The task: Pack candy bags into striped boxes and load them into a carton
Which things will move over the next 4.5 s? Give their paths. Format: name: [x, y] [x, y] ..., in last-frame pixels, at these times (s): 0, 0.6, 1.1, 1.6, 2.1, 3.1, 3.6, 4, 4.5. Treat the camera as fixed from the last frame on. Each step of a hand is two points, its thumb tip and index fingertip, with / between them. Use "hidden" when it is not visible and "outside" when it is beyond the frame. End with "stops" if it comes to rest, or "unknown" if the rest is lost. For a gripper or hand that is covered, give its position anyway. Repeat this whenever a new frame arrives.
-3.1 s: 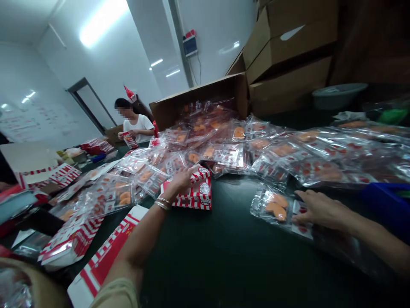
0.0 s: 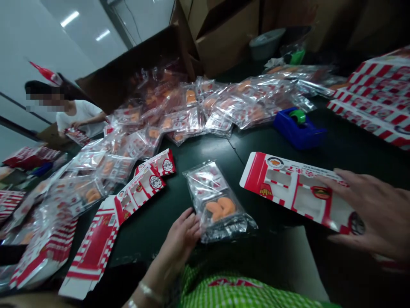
red and white striped box: hidden [322, 198] [248, 210] [240, 204] [222, 207] [190, 198] [199, 199] [192, 206] [198, 226]
clear candy bag: [217, 201] [198, 221] [187, 237] [181, 216] hidden hidden hidden hidden hidden
left hand: [191, 216]/[193, 210] [210, 201]/[211, 198] [194, 206]/[203, 196] [198, 192]/[203, 188] [194, 207]/[193, 200] [168, 189]/[166, 175] [180, 191]/[187, 190] [177, 193]/[178, 191] [184, 207]/[181, 204]

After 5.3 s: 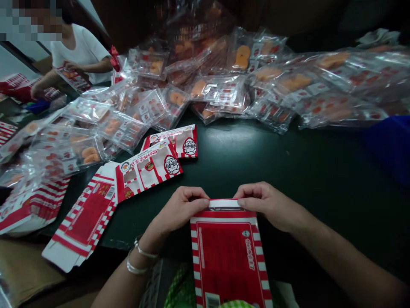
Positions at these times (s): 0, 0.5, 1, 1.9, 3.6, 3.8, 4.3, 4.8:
red and white striped box: [229, 255] [220, 241] [218, 253] [224, 226] [240, 186] [235, 188] [264, 216] [299, 243]
left hand: [211, 202]/[211, 208] [202, 199]/[209, 203] [189, 221]/[199, 216] [206, 195]/[207, 198] [224, 212]/[244, 214] [234, 221]/[256, 226] [244, 243]/[270, 254] [283, 277]/[317, 208]
right hand: [234, 201]/[236, 206] [247, 212]/[231, 208] [246, 230]/[226, 216] outside [276, 245]/[260, 260] [263, 217]/[254, 231] [262, 223]/[244, 218] [313, 279]/[287, 235]

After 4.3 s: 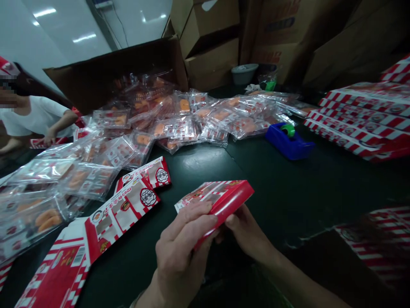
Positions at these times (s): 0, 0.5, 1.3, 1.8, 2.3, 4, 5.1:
red and white striped box: [215, 204] [218, 202] [224, 201] hidden hidden hidden hidden
red and white striped box: [122, 216] [122, 216] [122, 216] [122, 216] [124, 216] hidden [236, 222]
clear candy bag: hidden hidden hidden hidden hidden [158, 245] [179, 250]
left hand: [206, 227]/[213, 219] [216, 225]/[208, 177] [197, 224]/[203, 212] [194, 221]/[201, 210] [128, 211]/[123, 191] [139, 285]/[141, 283] [185, 228]/[196, 207]
right hand: [216, 209]/[211, 216] [229, 218]/[221, 205] [223, 236]/[213, 190] unknown

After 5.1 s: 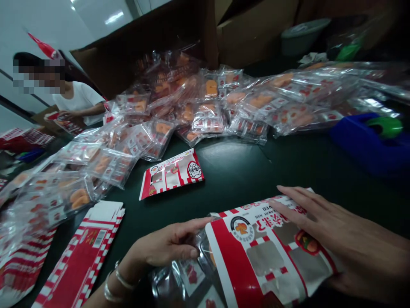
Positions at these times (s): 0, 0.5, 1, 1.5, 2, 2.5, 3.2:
red and white striped box: [269, 252] [267, 233] [231, 245] hidden outside outside outside
clear candy bag: [191, 278] [195, 255] hidden hidden hidden hidden hidden
left hand: [201, 256]/[216, 225] [179, 220]/[176, 207] [213, 238]/[206, 226] [172, 274]/[158, 207] [202, 263]/[207, 274] [212, 272]/[213, 281] [218, 262]/[218, 268]
right hand: [307, 257]/[273, 206] [311, 259]/[274, 200] [275, 281]/[236, 212] [298, 269]/[270, 195] [265, 277]/[255, 268] [265, 282]/[275, 297] [249, 266]/[258, 268]

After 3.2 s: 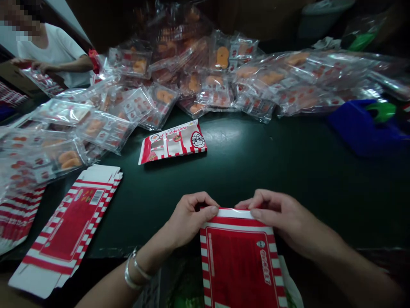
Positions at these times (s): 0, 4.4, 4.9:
red and white striped box: [242, 261] [335, 227] hidden
right hand: [247, 212]/[253, 216] [369, 217]/[384, 168] unknown

